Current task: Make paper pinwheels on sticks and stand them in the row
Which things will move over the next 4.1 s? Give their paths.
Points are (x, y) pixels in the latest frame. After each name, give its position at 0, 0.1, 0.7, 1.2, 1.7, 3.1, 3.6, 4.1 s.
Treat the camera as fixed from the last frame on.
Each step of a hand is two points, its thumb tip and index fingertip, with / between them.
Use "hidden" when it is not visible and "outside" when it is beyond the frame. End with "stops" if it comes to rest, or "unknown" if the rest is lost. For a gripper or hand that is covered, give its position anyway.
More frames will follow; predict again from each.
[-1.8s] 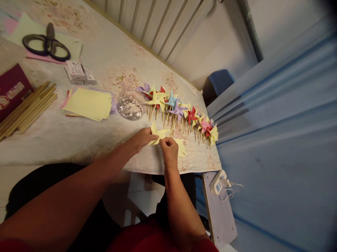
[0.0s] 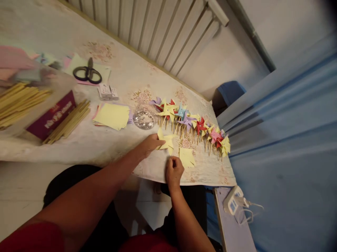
yellow paper pinwheel: (166, 141) (165, 141) (156, 141) (152, 142) (158, 141) (161, 144) (161, 145) (161, 142)
left hand: (167, 143)/(167, 141) (166, 143)/(166, 141) (156, 143)/(157, 141) (152, 144)/(154, 141) (156, 143)/(158, 141) (161, 146)/(162, 144) (162, 147)/(164, 145) (161, 144)/(163, 141)
right hand: (171, 159)/(168, 161) (170, 160)/(166, 161) (168, 161)/(166, 162) (168, 161)/(166, 162) (168, 161)/(166, 162) (148, 116)/(146, 117) (146, 117)/(144, 118) (174, 122)/(173, 124)

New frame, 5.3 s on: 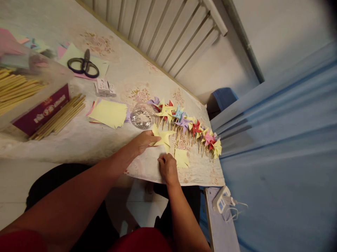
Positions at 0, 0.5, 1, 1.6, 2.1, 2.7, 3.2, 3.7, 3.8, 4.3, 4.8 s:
right hand: (162, 159)/(159, 161) (162, 160)/(159, 161) (168, 144)/(165, 146) (165, 141)/(163, 144) (164, 141)/(163, 144) (164, 142)/(163, 145) (165, 142)/(163, 144) stops

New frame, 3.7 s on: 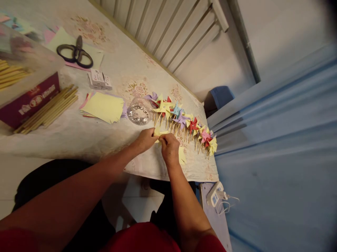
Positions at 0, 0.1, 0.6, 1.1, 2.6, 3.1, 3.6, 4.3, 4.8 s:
yellow paper pinwheel: (160, 134) (159, 134) (158, 134) (158, 134) (159, 134) (159, 134) (159, 135) (158, 139) (155, 139)
right hand: (162, 138)/(159, 141) (162, 138)/(159, 141) (161, 137)/(159, 140) (161, 137)/(158, 140) (159, 137)/(161, 140) (160, 137)/(161, 140) (159, 137)/(162, 141) (166, 139)/(163, 142) (155, 148)/(154, 148)

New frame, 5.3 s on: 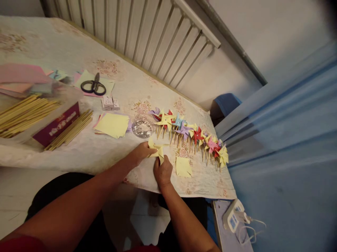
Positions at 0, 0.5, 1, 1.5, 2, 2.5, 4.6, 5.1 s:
right hand: (159, 159)/(159, 159) (159, 158)/(159, 157) (159, 158)/(159, 158) (159, 158)/(159, 158) (159, 159)/(158, 159) (159, 160)/(158, 160) (78, 138)/(79, 141) (70, 145)/(71, 147)

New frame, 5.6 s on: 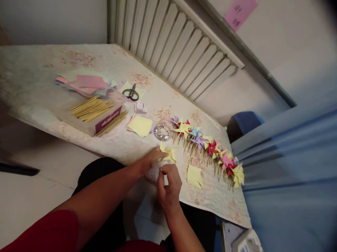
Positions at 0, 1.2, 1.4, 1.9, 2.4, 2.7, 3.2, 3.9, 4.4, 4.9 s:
thin wooden stick: (161, 175) (213, 198) (214, 199) (215, 200) (215, 199) (215, 199) (212, 199) (210, 199) (209, 199) (209, 202)
right hand: (160, 174)/(155, 173) (216, 200)/(209, 192) (217, 199)/(211, 196) (218, 200)/(214, 203) (218, 200)/(213, 202) (217, 201)/(212, 202) (214, 201)/(210, 197) (211, 201)/(208, 193) (209, 200)/(206, 192) (210, 198)/(205, 194)

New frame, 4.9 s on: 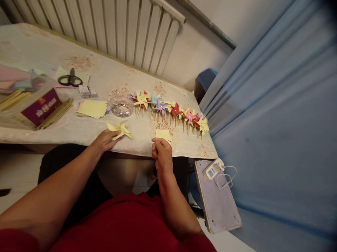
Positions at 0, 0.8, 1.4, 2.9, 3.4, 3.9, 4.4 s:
thin wooden stick: (156, 144) (156, 146) (156, 147) (156, 149) (156, 150) (155, 156) (155, 144)
right hand: (155, 141)/(153, 140) (155, 143)/(153, 139) (155, 142)/(154, 139) (156, 143)/(155, 141) (157, 142)/(155, 142) (157, 142)/(155, 142) (162, 141)/(160, 142)

